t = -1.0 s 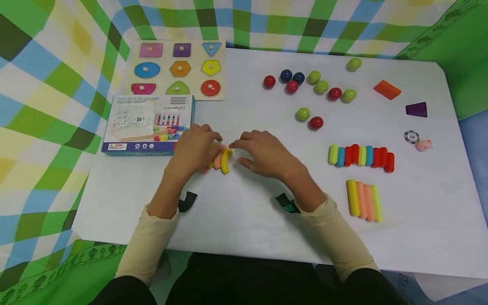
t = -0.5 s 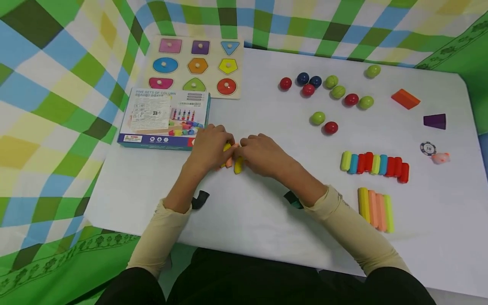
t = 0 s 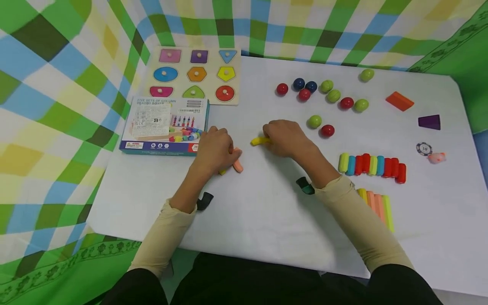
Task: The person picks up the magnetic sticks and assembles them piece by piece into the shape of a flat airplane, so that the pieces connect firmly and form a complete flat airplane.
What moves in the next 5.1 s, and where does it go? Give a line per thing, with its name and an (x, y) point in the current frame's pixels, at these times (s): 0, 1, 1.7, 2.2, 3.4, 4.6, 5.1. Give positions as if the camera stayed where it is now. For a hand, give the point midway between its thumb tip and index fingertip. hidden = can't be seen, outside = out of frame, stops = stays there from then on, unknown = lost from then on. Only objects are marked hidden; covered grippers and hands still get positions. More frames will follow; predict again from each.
yellow curved magnetic stick: (262, 141) (250, 139) stops
short lime magnetic stick: (344, 163) (344, 163) (344, 163) (348, 166) (268, 139) stops
short blue magnetic stick: (351, 165) (351, 165) (351, 165) (351, 165) (351, 165) (314, 166) (264, 170)
right hand: (270, 144) (278, 131) (332, 135) (352, 150) (272, 141) (319, 172) (269, 174)

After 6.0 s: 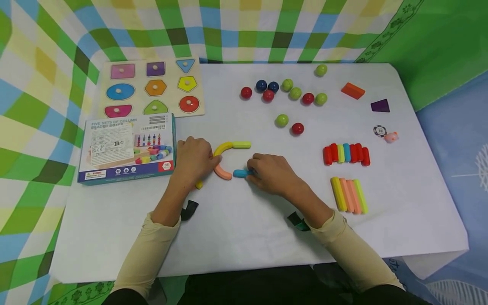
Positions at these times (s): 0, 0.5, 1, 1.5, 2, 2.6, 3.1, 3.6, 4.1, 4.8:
yellow curved magnetic stick: (222, 147) (223, 146) (223, 146) (223, 147) (223, 147) (223, 148) (221, 147) (226, 145) (231, 144) (236, 143)
red magnetic ball: (297, 129) (297, 129) (297, 129) (297, 129) (297, 129) (258, 142) stops
left hand: (218, 161) (218, 161) (218, 161) (218, 160) (218, 162) (218, 161) (218, 162) (231, 146) (244, 145) (243, 145)
right hand: (252, 177) (251, 182) (247, 174) (244, 178) (299, 131) (261, 143) (257, 143) (259, 142) (260, 143) (320, 147)

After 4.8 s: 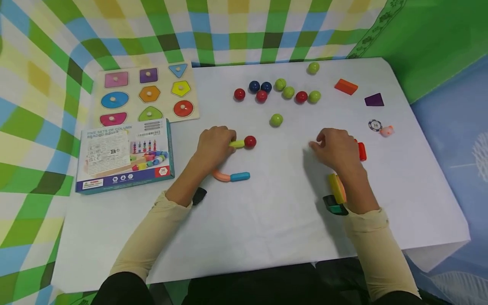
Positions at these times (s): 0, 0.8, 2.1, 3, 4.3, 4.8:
yellow curved magnetic stick: (231, 145) (218, 148) stops
green magnetic ball: (276, 120) (276, 120) (270, 147) (254, 177) stops
left hand: (238, 146) (242, 179) (241, 177) (240, 180) (203, 147) (204, 147)
right hand: (315, 145) (316, 154) (270, 150) (269, 161) (197, 175) (196, 177)

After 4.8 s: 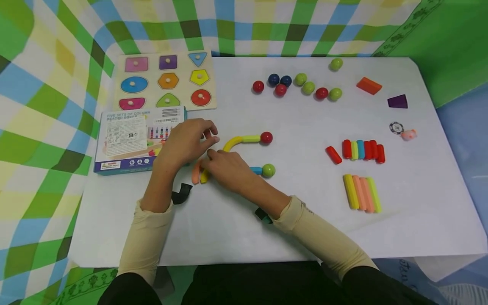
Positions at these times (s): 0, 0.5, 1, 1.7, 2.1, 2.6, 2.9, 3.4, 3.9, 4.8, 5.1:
yellow curved magnetic stick: (204, 175) (222, 162) (303, 131) (304, 137) stops
short lime magnetic stick: (251, 139) (251, 139) (251, 139) (251, 139) (251, 139) (254, 143) (254, 143) (254, 144) (255, 144) (259, 148) (259, 148)
short red magnetic stick: (333, 154) (333, 154) (333, 154) (334, 153) (324, 136) (269, 128) (269, 128) (269, 129) (269, 129) (273, 126) (272, 126)
red magnetic ball: (281, 90) (281, 90) (281, 90) (281, 90) (281, 90) (281, 90) (281, 90) (281, 90) (278, 95) (276, 114) (275, 114)
left hand: (221, 139) (218, 137) (240, 142) (247, 143) (247, 144) (248, 145) (248, 145) (248, 146) (260, 144) (272, 132) (272, 132)
right hand: (211, 168) (232, 161) (310, 135) (342, 153) (322, 141) (271, 122) (276, 121) (301, 107) (281, 95) (278, 115) (278, 115)

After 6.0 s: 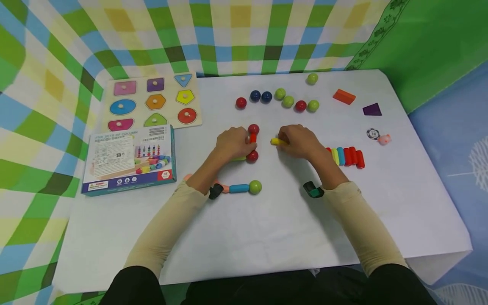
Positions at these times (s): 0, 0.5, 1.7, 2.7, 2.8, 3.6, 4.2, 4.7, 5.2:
yellow curved magnetic stick: (280, 142) (265, 129) (266, 125) stops
green magnetic ball: (313, 106) (313, 106) (313, 106) (313, 106) (313, 106) (295, 127) (282, 130) stops
left hand: (253, 147) (250, 147) (252, 148) (251, 149) (251, 149) (266, 126) stops
right hand: (282, 142) (267, 128) (278, 123) (330, 148) (325, 138) (296, 128) (283, 131) (329, 150) (334, 163)

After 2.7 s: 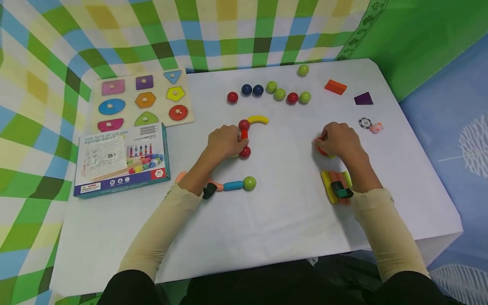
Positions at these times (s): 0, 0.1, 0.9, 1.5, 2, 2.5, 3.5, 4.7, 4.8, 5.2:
green magnetic ball: (305, 97) (305, 97) (287, 121) (274, 123) stops
short red magnetic stick: (323, 150) (323, 150) (323, 150) (323, 150) (322, 141) (318, 148) (261, 151) stops
left hand: (244, 144) (244, 144) (258, 121) (256, 121) (257, 120) (256, 121) (240, 156) (259, 141) (268, 132) (282, 124)
right hand: (322, 140) (317, 130) (288, 121) (275, 124) (321, 142) (326, 154) (267, 154) (335, 153) (336, 150) (328, 152)

